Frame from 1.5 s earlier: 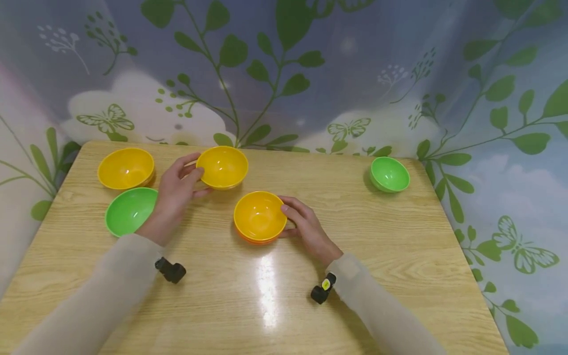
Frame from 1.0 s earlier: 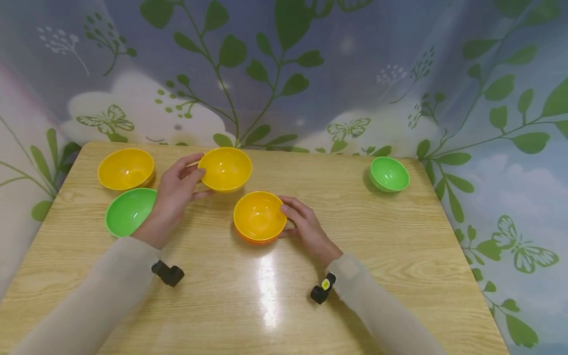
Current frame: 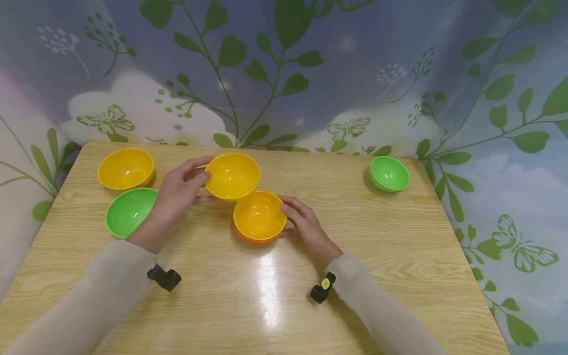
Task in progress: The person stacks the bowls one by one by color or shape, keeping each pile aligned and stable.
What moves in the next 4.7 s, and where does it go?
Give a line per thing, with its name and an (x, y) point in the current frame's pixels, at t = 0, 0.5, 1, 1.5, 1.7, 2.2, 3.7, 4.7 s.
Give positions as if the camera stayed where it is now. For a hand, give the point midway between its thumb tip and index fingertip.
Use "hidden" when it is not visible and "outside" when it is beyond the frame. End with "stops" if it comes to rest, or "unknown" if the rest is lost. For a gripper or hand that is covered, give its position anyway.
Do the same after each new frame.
yellow plastic bowl: (233, 177) (238, 182) (244, 187) (248, 190) (251, 196) (251, 201) (261, 212) (260, 212)
left hand: (215, 166) (221, 170) (229, 174) (233, 177) (236, 181) (239, 185) (247, 196) (235, 187)

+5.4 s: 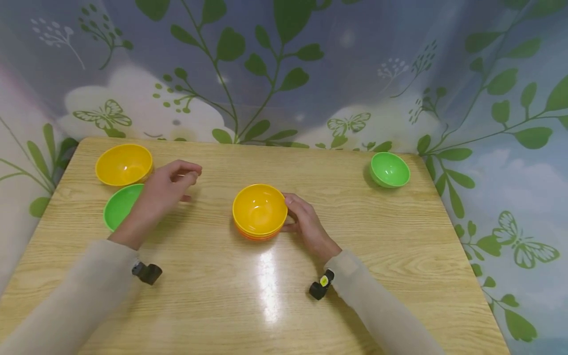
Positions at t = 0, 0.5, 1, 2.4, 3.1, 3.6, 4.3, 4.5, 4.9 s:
yellow plastic bowl: (124, 165) (124, 165) (124, 165) (123, 165) (123, 165) (123, 165) (124, 162) (127, 161) (136, 159)
left hand: (204, 171) (183, 165) (162, 161) (107, 163) (108, 164) (112, 165) (114, 163) (116, 161) (125, 157)

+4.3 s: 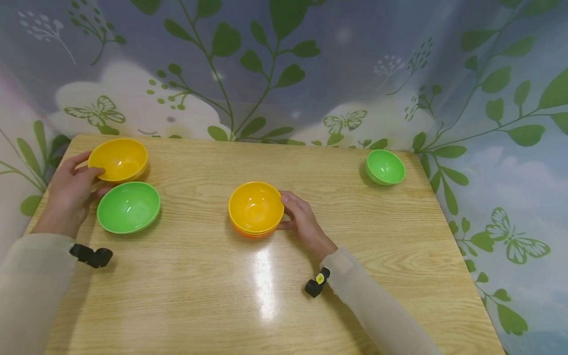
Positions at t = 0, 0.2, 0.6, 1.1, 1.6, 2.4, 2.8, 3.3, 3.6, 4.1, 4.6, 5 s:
yellow plastic bowl: (118, 160) (120, 158) (130, 157) (135, 152) (153, 153) (183, 163) (193, 167) (204, 170) (209, 172) (217, 174) (228, 179) (234, 184)
left hand: (108, 161) (110, 159) (119, 155) (127, 149) (144, 148) (173, 155) (183, 158) (193, 159) (199, 161) (207, 162) (218, 166) (225, 171)

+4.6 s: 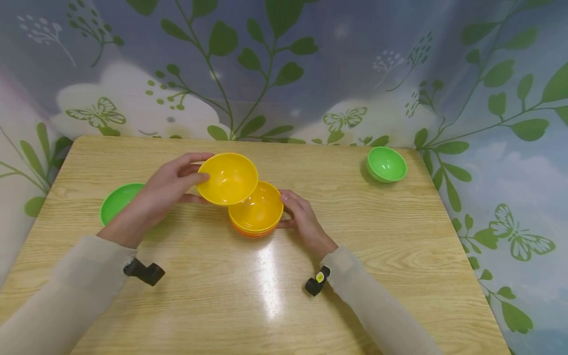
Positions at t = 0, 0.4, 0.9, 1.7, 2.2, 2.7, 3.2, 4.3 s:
yellow plastic bowl: (227, 178) (233, 183) (240, 185) (248, 196) (253, 200) stops
left hand: (217, 166) (224, 170) (229, 172) (238, 180) (242, 184) (242, 188) (243, 189) (231, 185)

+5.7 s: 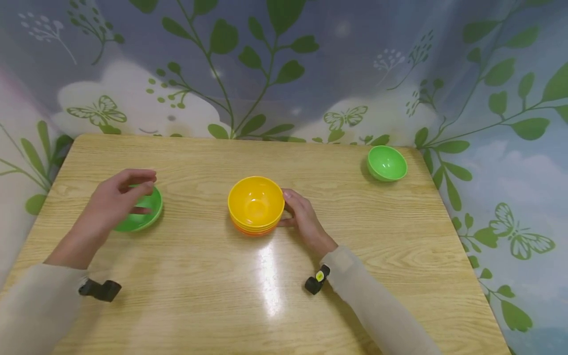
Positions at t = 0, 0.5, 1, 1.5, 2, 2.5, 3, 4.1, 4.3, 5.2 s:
green plastic bowl: (138, 208) (138, 208) (138, 208) (138, 208) (132, 206) (131, 206) (134, 205) (161, 194) (166, 193) (182, 186)
left hand: (163, 178) (138, 180) (118, 180) (118, 188) (126, 192) (128, 195) (129, 194) (155, 184) (160, 182) (173, 172)

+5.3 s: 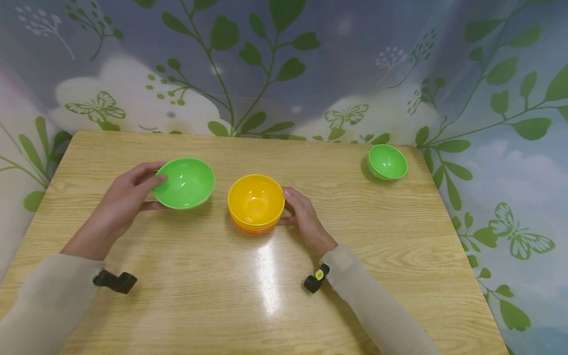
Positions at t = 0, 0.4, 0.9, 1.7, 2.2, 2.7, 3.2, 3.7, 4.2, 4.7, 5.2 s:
green plastic bowl: (184, 183) (188, 181) (196, 178) (210, 178) (218, 178) (228, 179) (237, 180) (244, 186) (250, 189) (255, 194) (256, 197)
left hand: (174, 170) (179, 167) (187, 163) (201, 163) (209, 162) (218, 163) (226, 163) (233, 167) (239, 172) (242, 178) (243, 179)

